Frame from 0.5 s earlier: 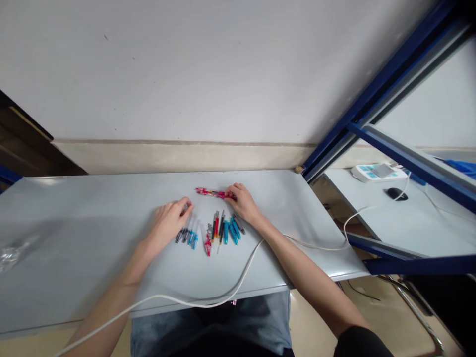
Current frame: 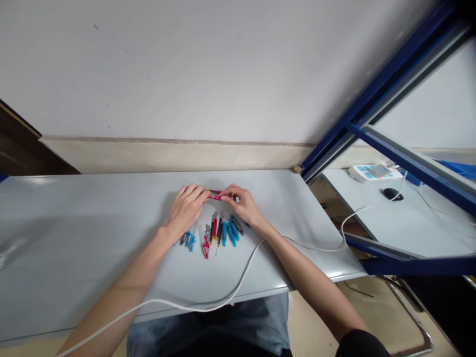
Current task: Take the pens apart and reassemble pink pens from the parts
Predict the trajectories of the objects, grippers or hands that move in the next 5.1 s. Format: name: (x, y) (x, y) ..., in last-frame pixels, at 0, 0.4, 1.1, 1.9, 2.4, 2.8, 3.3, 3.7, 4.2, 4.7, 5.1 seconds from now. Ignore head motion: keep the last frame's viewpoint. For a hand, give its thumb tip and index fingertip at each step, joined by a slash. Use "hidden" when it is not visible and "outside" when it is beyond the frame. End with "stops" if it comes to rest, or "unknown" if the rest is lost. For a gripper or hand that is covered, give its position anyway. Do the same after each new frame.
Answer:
gray pen grip: hidden (241, 217) (236, 232) stops
left hand: (206, 199)/(211, 196) (202, 196)/(204, 195) (204, 198)/(206, 197) (205, 204)/(210, 206) (196, 208)/(204, 207) (196, 208)/(204, 209) (199, 207)/(203, 209) (206, 204)/(207, 204) (182, 197)/(191, 200) (188, 200)/(195, 204) (186, 197)/(192, 200)
right hand: (221, 194)/(219, 196) (248, 214)/(246, 207) (242, 229)/(233, 229) (216, 202)/(217, 207) (214, 202)/(214, 202) (215, 202)/(213, 203) (216, 202)/(212, 202) (226, 202)/(213, 203) (234, 186)/(229, 191) (224, 194)/(219, 196) (219, 205)/(217, 208)

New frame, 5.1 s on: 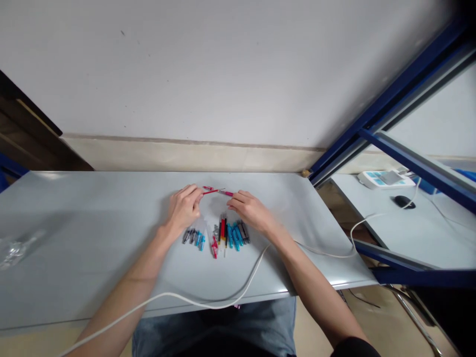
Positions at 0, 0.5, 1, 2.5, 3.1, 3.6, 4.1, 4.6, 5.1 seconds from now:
red ink refill: (210, 192) (211, 192) (211, 192) (212, 193) (212, 194) (219, 198) (224, 201) (232, 211) (231, 216)
left hand: (197, 196)/(203, 200) (198, 196)/(203, 200) (199, 196)/(203, 201) (200, 197)/(204, 202) (200, 198)/(205, 202) (206, 202)/(211, 207) (212, 204)/(216, 209) (211, 199)/(220, 194) (211, 198)/(219, 196)
right hand: (229, 206)/(227, 209) (232, 211)/(230, 214) (235, 210)/(231, 215) (212, 223)/(214, 230) (212, 222)/(213, 225) (246, 220)/(241, 217) (233, 205)/(228, 196) (236, 193)/(237, 206) (231, 199)/(234, 210)

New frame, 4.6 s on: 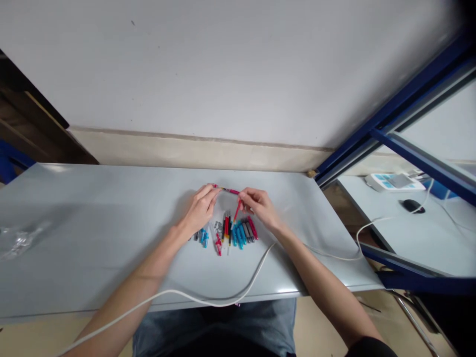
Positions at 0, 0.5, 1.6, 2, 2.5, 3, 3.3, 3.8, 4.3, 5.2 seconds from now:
second pink pen with clear barrel: (225, 189) (225, 189) (225, 189) (225, 189) (220, 193) (222, 195) (221, 196) (220, 196) (217, 196) hidden
pink pen grip: (253, 227) (253, 227) (262, 230) (279, 223) stops
red ink refill: (237, 209) (235, 214) (230, 229) stops
left hand: (215, 196)/(225, 192) (216, 195)/(224, 193) (195, 207)/(195, 209) (205, 187)/(207, 189) (214, 194)/(220, 186) (218, 196)/(219, 199) (215, 196)/(218, 199) (212, 197)/(214, 203) (208, 199)/(218, 198) (217, 200)/(216, 206)
right hand: (242, 191)/(242, 204) (236, 197)/(239, 208) (262, 218)/(258, 221) (252, 198)/(250, 201) (237, 193)/(237, 197) (239, 192)/(237, 196) (239, 192)/(239, 204) (232, 202)/(230, 195) (248, 197)/(237, 198) (234, 201)/(234, 203)

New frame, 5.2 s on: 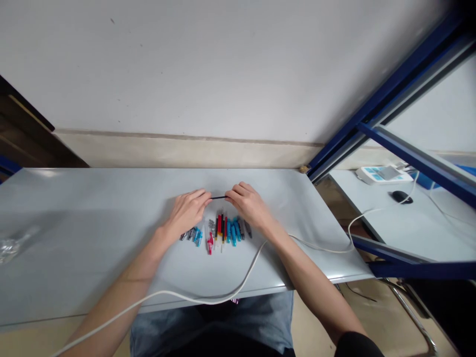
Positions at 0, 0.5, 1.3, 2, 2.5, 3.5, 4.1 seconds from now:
pink pen grip: (269, 218) (269, 218) (269, 218) (269, 218) (269, 218) (259, 223) (262, 233)
second pink pen grip: hidden hidden (237, 205) hidden hidden (253, 219) (257, 230)
black ink refill: (218, 197) (218, 197) (205, 184) (205, 185) (205, 185) (207, 186) (218, 199)
left hand: (209, 199)/(209, 205) (205, 198)/(206, 205) (194, 189)/(196, 193) (193, 190)/(195, 195) (194, 190)/(195, 195) (195, 192)/(196, 196) (214, 201)/(218, 204)
right hand: (226, 199)/(227, 201) (230, 196)/(229, 199) (226, 199)/(233, 210) (222, 220)/(210, 227) (218, 222)/(214, 233) (255, 221)/(252, 218) (226, 199)/(223, 194)

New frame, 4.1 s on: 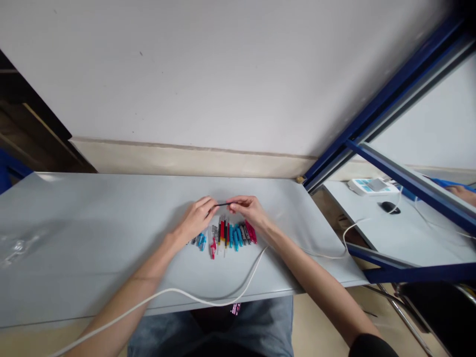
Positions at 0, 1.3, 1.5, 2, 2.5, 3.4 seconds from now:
black ink refill: (222, 204) (217, 231) (217, 231) (217, 231) hidden hidden
left hand: (219, 206)/(221, 209) (191, 203)/(188, 209) (191, 200)/(189, 206) (197, 199)/(199, 202) (218, 226)/(219, 229) (227, 232)/(225, 231)
right hand: (230, 205)/(226, 200) (234, 205)/(243, 216) (262, 211)/(266, 214) (249, 223)/(249, 221) (242, 210)/(240, 212) (242, 211)/(240, 213)

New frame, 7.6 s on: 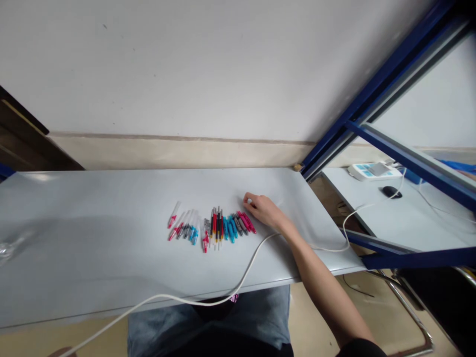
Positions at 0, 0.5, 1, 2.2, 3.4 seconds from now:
second pink pen with clear barrel: (173, 215) (173, 215) (173, 215) (172, 200) (200, 195)
red ink refill: (219, 226) (219, 226) (219, 226) (263, 197) (220, 193)
right hand: (245, 203)/(244, 206) (245, 204)/(244, 205) (229, 207)/(224, 208) (275, 193)/(275, 197) (235, 188)/(235, 192)

